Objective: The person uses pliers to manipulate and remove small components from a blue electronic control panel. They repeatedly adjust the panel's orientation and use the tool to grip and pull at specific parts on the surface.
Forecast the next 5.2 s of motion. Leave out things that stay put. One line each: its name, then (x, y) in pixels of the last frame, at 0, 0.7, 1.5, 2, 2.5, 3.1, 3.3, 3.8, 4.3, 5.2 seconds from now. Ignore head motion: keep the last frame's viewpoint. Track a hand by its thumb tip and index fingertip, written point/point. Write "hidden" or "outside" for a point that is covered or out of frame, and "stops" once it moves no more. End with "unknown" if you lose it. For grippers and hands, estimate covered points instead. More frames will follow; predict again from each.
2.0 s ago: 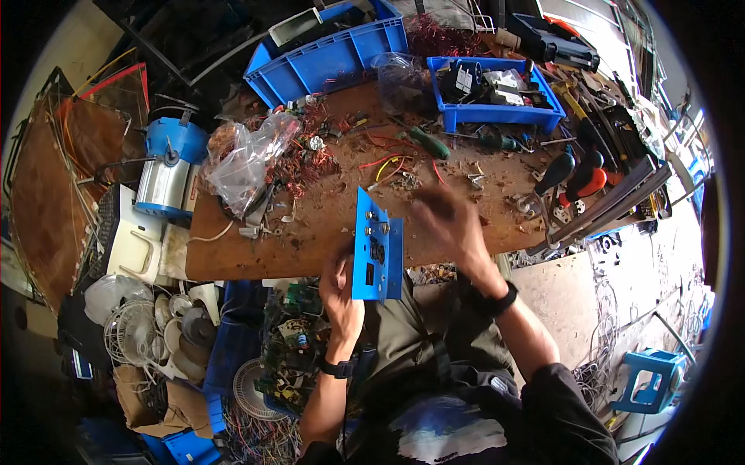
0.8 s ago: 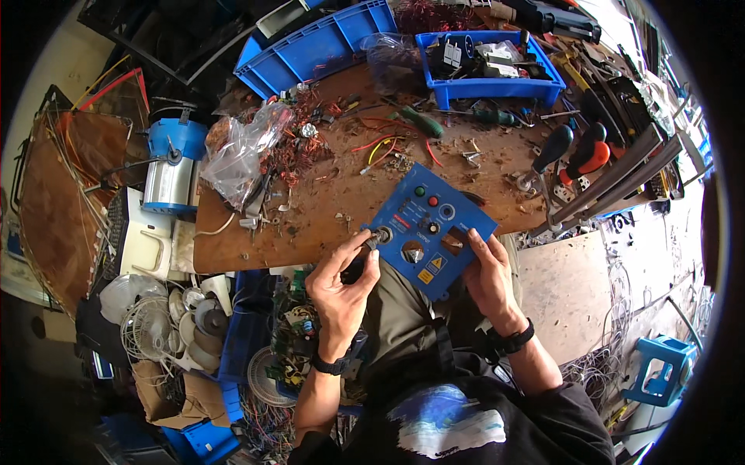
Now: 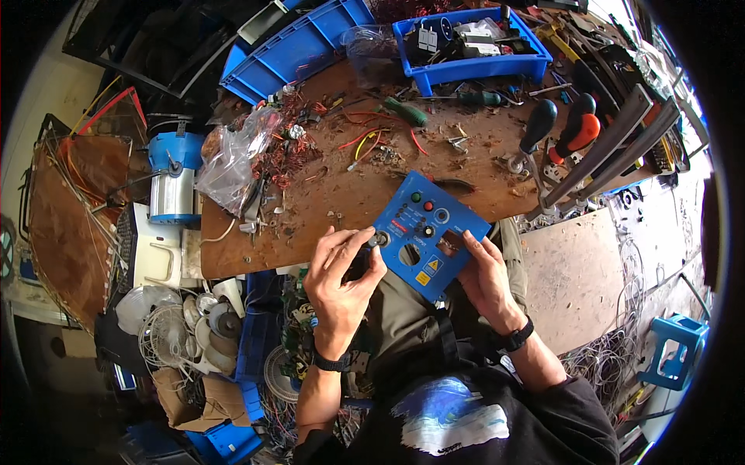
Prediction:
blue control panel: (427, 236) (437, 245) (433, 238) (396, 227) (372, 240) (367, 236) (368, 232) (368, 232) (378, 233) (389, 231)
red-handled needle-nose pliers: (452, 185) (452, 185) (452, 185) (452, 185) (452, 185) (452, 185) (432, 186) (447, 181) (428, 262) (424, 273)
small metal nut: (374, 241) (380, 159) hidden hidden hidden hidden hidden hidden hidden hidden
left hand: (372, 252)/(369, 228) (388, 166)/(383, 157) (416, 235)/(415, 210) (379, 227)/(372, 211) (353, 241)/(349, 223) (348, 255)/(343, 232) (339, 249)/(335, 223) (342, 250)/(338, 222) (357, 257)/(349, 228) (365, 247)/(357, 219)
right hand: (470, 232)/(455, 222) (483, 244)/(466, 231) (465, 243)/(450, 229) (413, 268)/(406, 233) (387, 297)/(363, 262) (418, 245)/(413, 209) (452, 207)/(453, 169) (458, 200)/(456, 186) (429, 303)/(417, 275) (444, 319)/(403, 286)

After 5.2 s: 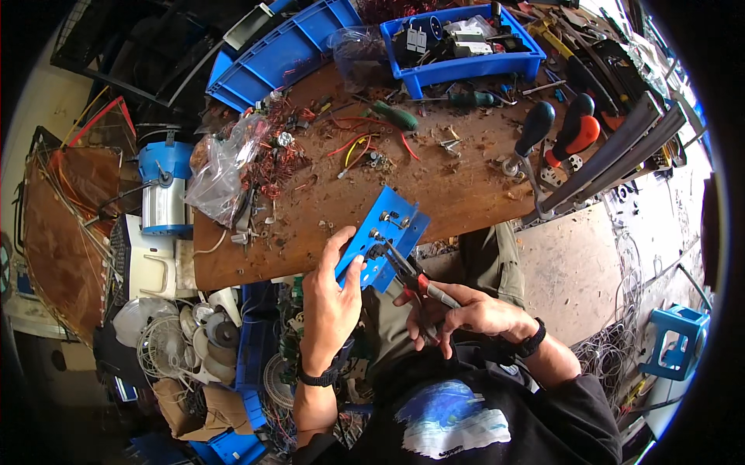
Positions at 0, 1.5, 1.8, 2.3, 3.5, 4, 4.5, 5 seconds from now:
blue control panel: (382, 241) (388, 244) (388, 244) (391, 243) (364, 244) (368, 243) stops
red-handled needle-nose pliers: (419, 284) (425, 278) (426, 277) (427, 277) (423, 178) (434, 182) stops
left hand: (358, 258)/(348, 230) (368, 263)/(361, 237) (369, 264)/(362, 237) (371, 264)/(365, 237) (346, 262)/(334, 233) (363, 268)/(351, 239) stops
right hand: (442, 329)/(399, 297) (473, 300)/(410, 298) (470, 300)/(411, 296) (454, 304)/(416, 298) (422, 211)/(425, 187) (370, 241)/(374, 225) stops

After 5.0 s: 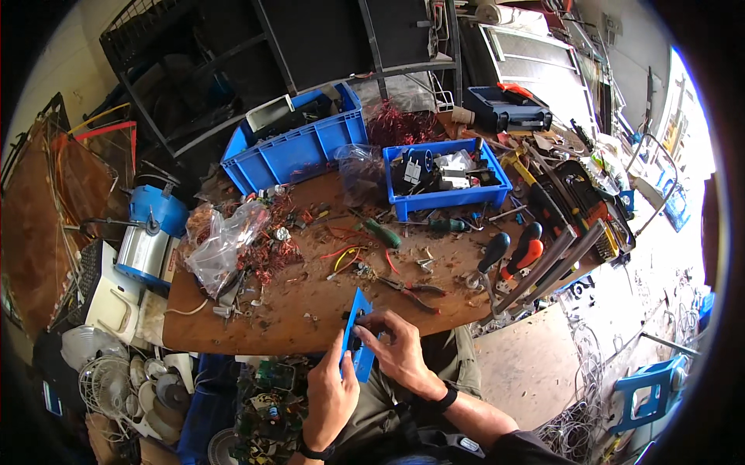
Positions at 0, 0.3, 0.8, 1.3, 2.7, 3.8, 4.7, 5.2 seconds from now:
right hand: (359, 333)/(362, 321) (361, 331)/(364, 323) (364, 329)/(367, 319) (367, 326)/(371, 316) (364, 328)/(368, 318) (360, 331)/(364, 319) (356, 329)/(360, 315) (382, 303)/(385, 291)

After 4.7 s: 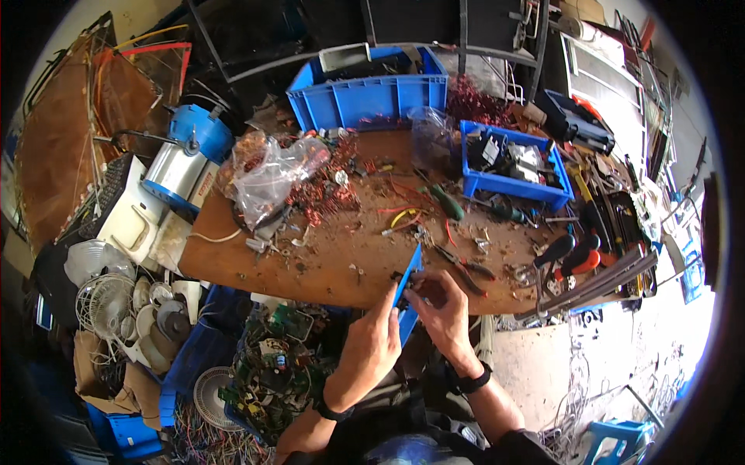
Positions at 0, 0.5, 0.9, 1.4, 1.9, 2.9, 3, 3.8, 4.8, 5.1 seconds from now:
blue control panel: (407, 293) (408, 294) (401, 294) (403, 300) (401, 300) (394, 292) (394, 292) (398, 290) (401, 287) (391, 284)
red-handled needle-nose pliers: (463, 267) (463, 267) (463, 267) (463, 267) (463, 267) (462, 265) (462, 266) (503, 248) (481, 291) (424, 355)
left hand: (398, 312)/(395, 283) (393, 308)/(390, 280) (392, 308)/(386, 279) (396, 291)/(399, 277) (389, 263)/(389, 253) (375, 303)/(370, 274) (374, 302)/(369, 273) (378, 299)/(382, 272) (387, 294)/(388, 263) (383, 275)/(390, 244)
right hand: (408, 293)/(415, 280) (438, 272)/(443, 261) (411, 297)/(416, 281) (410, 295)/(414, 286) (401, 317)/(407, 299) (466, 287)/(477, 261) (466, 287)/(477, 261) (490, 265)/(490, 253) (461, 306)/(471, 293) (419, 379)/(419, 361)

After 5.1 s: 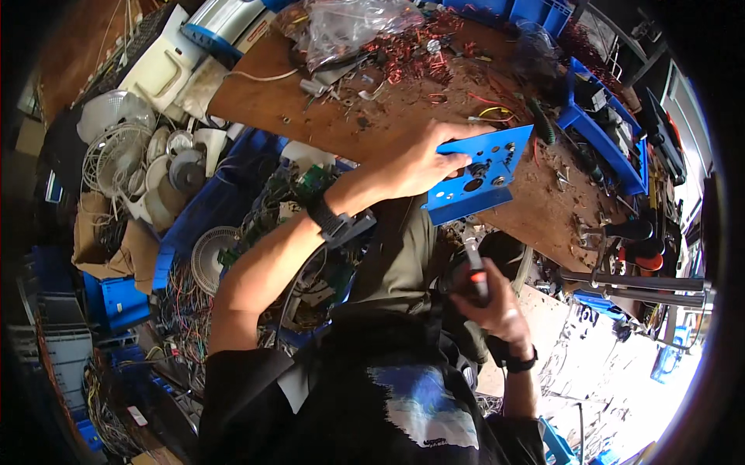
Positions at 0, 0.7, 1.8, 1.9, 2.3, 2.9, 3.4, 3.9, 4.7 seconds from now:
blue control panel: (477, 174) (477, 178) (495, 186) (497, 188) (496, 186) (494, 186) (500, 187) (499, 191) (488, 185)
red-handled needle-nose pliers: (476, 272) (414, 267) (546, 236) (547, 235) (549, 237) (552, 230) (561, 232) (559, 243) (581, 219)
left hand: (474, 160)/(492, 129) (481, 161)/(498, 133) (489, 175)/(498, 150) (487, 177)/(500, 152) (486, 176)/(498, 151) (483, 176)/(494, 152) (485, 178)/(507, 151) (486, 180)/(503, 154) (480, 182)/(487, 156)
right hand: (457, 297)/(465, 276) (424, 274)/(425, 260) (517, 296)/(485, 237) (517, 295)/(483, 240) (532, 291)/(480, 240) (536, 277)/(504, 224) (532, 270)/(504, 239) (526, 278)/(538, 260) (506, 195)/(517, 179)

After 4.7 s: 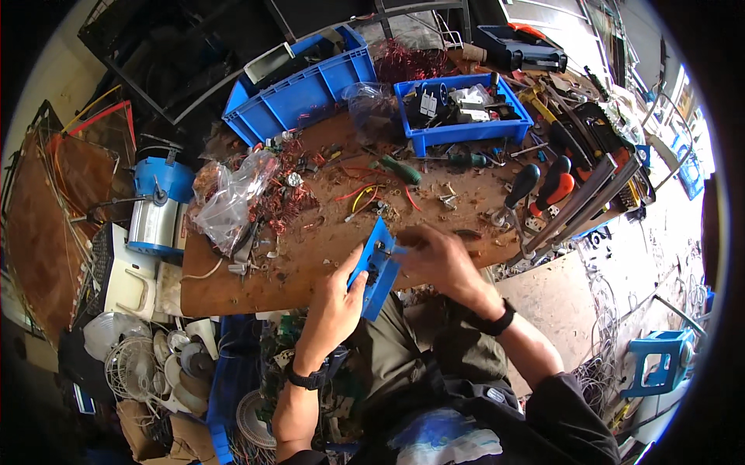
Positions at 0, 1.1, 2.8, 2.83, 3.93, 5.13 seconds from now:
left hand: (365, 274)/(363, 248) (371, 273)/(367, 244) (374, 269)/(369, 246) (371, 269)/(367, 246) (366, 269)/(366, 238) (357, 246)/(364, 240)
right hand: (400, 262)/(403, 240) (384, 250)/(390, 236) (386, 249)/(394, 233) (384, 250)/(392, 233) (380, 250)/(385, 234) (385, 248)/(386, 237)

